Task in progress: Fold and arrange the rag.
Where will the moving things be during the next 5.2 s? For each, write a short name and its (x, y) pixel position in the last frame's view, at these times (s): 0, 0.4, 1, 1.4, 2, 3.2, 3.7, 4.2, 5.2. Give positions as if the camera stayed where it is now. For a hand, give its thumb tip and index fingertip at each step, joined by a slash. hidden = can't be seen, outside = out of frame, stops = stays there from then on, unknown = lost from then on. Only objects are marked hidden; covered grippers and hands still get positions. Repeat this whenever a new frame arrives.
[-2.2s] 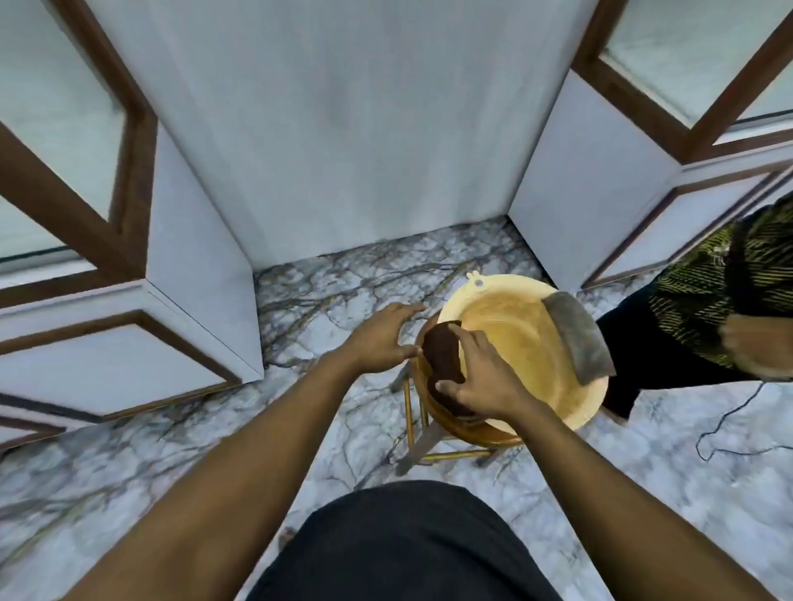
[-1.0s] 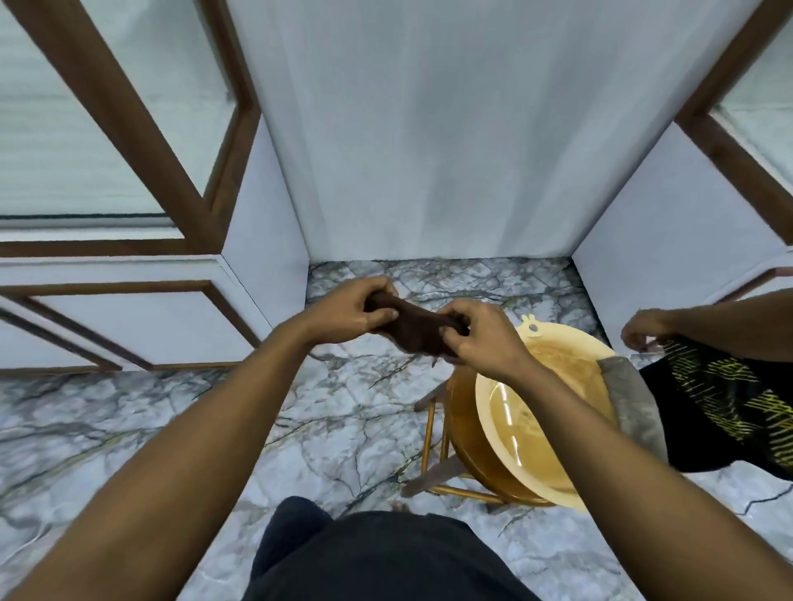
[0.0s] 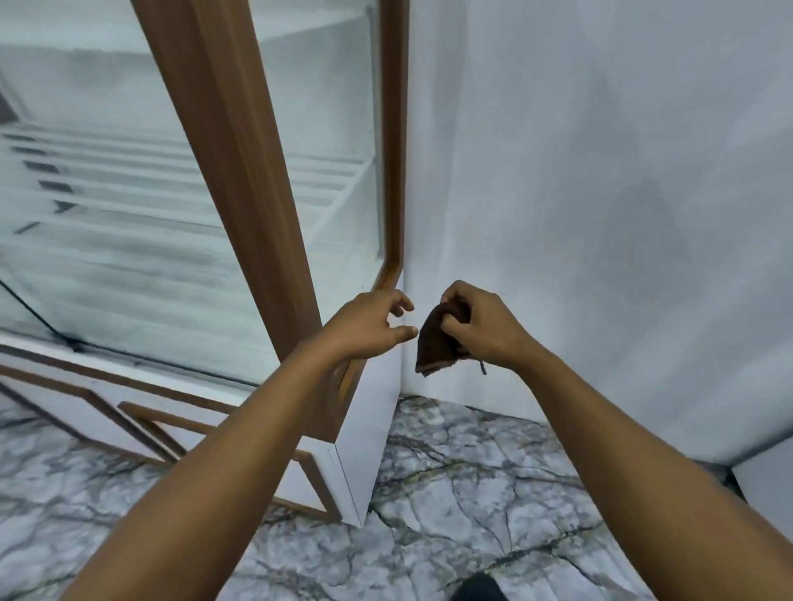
dark brown rag: (439, 337) (440, 289) (388, 246) (384, 222) (396, 245) (419, 255) (431, 230) (429, 232) (412, 201)
left hand: (418, 328)/(413, 305) (421, 295)/(409, 279) (381, 259)/(358, 248) (378, 227)/(375, 234) (395, 249)/(386, 250) (410, 254)/(408, 250) (420, 227)/(442, 201) (423, 226)/(428, 219) (407, 207)/(385, 173)
right hand: (447, 317)/(444, 310) (443, 274)/(440, 270) (383, 230)/(377, 231) (372, 199)/(369, 200) (393, 224)/(386, 220) (414, 234)/(395, 233) (421, 232)/(392, 222) (416, 223)/(413, 212) (397, 182)/(394, 155)

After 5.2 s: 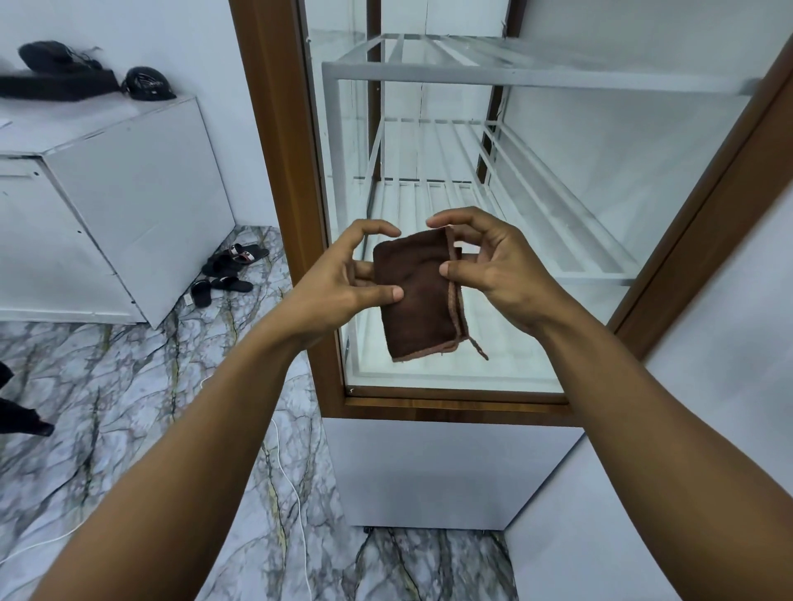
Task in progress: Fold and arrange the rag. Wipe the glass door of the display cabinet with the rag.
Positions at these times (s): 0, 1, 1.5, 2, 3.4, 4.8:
dark brown rag: (419, 294) (424, 224) (428, 94) (447, 31) outside outside
left hand: (400, 292)/(402, 242) (413, 218)/(414, 193) (442, 64)/(416, 30) outside outside (311, 126)/(287, 61)
right hand: (442, 271)/(428, 234) (440, 212)/(439, 198) (415, 109)/outside (377, 14)/outside outside (460, 30)/outside

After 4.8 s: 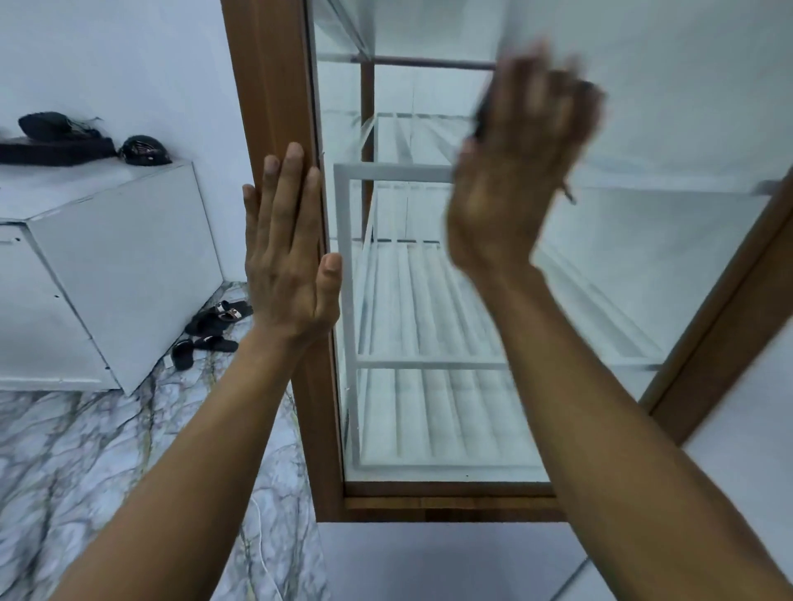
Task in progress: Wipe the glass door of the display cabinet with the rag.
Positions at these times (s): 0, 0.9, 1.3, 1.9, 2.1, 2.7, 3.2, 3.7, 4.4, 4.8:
dark brown rag: (533, 114) (443, 235) (382, 310) (470, 462) (367, 482) (480, 437) (706, 163) outside (738, 233) (695, 295)
left hand: (326, 235)/(301, 167) (332, 305)/(308, 241) (345, 386)/(317, 323) (354, 508)/(334, 455) (349, 513)/(328, 461) (371, 490)/(357, 440) (498, 251)/(488, 180) (592, 131)/(581, 47) (555, 271)/(532, 206) (523, 374)/(509, 318)
right hand: (483, 139)/(523, 69) (401, 285)/(404, 238) (367, 349)/(362, 313) (428, 459)/(448, 435) (352, 503)/(353, 477) (432, 432)/(445, 411) (661, 176)/(721, 124) (756, 88)/outside (679, 245)/(723, 196) (648, 306)/(685, 268)

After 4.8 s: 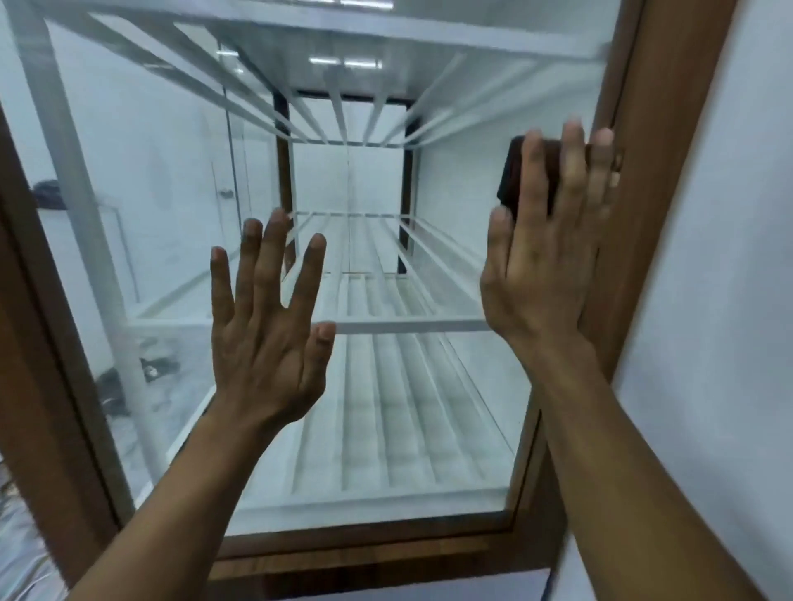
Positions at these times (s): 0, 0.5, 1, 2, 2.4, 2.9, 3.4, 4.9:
dark brown rag: (549, 177) (406, 432) (424, 514) outside outside outside outside outside
left hand: (331, 305)/(313, 229) (339, 493)/(323, 426) (335, 496)/(322, 436) outside outside outside outside (152, 39)/outside
right hand: (499, 205)/(529, 141) (379, 463)/(386, 425) (403, 533)/(404, 497) outside outside outside outside outside

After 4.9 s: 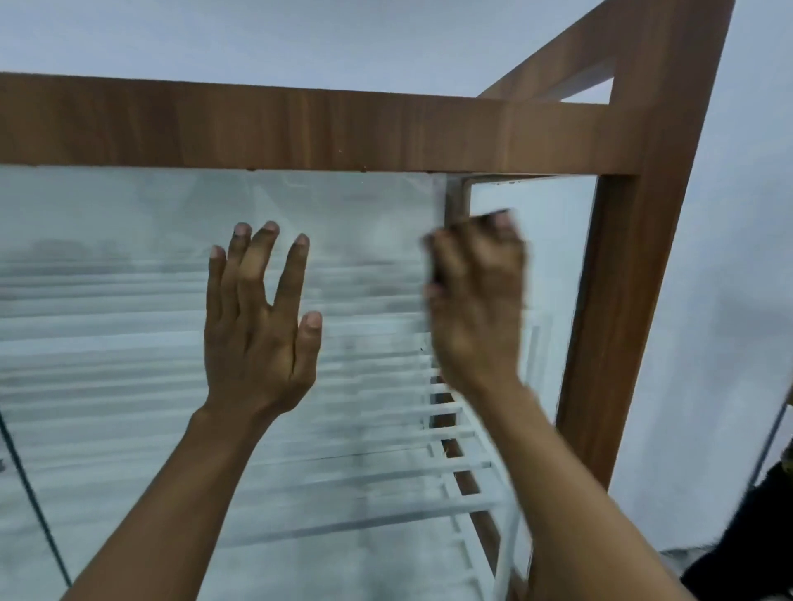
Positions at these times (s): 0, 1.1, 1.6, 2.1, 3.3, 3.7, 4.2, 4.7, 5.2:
dark brown rag: (471, 252) (493, 218) (467, 303) (503, 397) outside (487, 567) (434, 264) (37, 223) (41, 244)
left hand: (310, 295)/(292, 232) (313, 298)/(292, 233) (331, 353)/(312, 289) (364, 455)/(341, 392) outside/(334, 595) outside/(325, 553) (206, 332)/(181, 264) outside outside
right hand: (459, 267)/(468, 220) (461, 230)/(466, 209) (454, 327)/(467, 284) (465, 405)/(486, 365) outside (456, 577)/(466, 541) (393, 282)/(413, 243) (4, 277)/outside (46, 280)/(24, 231)

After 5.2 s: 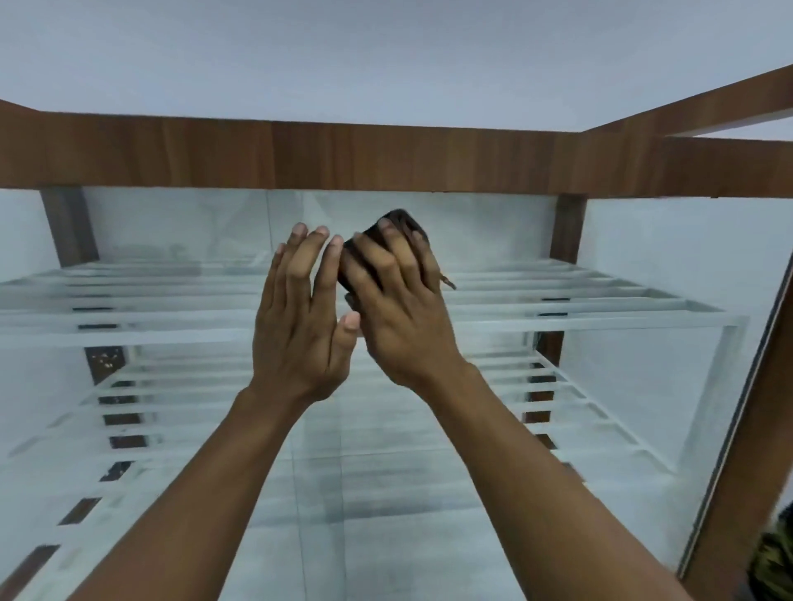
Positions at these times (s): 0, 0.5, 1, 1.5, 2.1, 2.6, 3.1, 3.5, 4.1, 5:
dark brown rag: (385, 250) (559, 257) (542, 370) (382, 573) outside (485, 560) (422, 341) (345, 258) (291, 247) (192, 316)
left hand: (348, 296)/(326, 236) (338, 322)/(314, 260) (355, 489)/(339, 432) outside/(335, 581) outside/(349, 595) (392, 598)/(385, 555) (380, 380)/(370, 324) (246, 323)/(237, 252) (18, 304)/outside (49, 364)/(9, 301)
right hand: (384, 278)/(376, 240) (526, 256)/(537, 226) (477, 391)/(488, 346) (376, 597)/(367, 574) outside/(518, 578) (449, 573)/(448, 543) (399, 371)/(394, 328) (310, 276)/(308, 233) (260, 246)/(288, 210) (151, 343)/(145, 302)

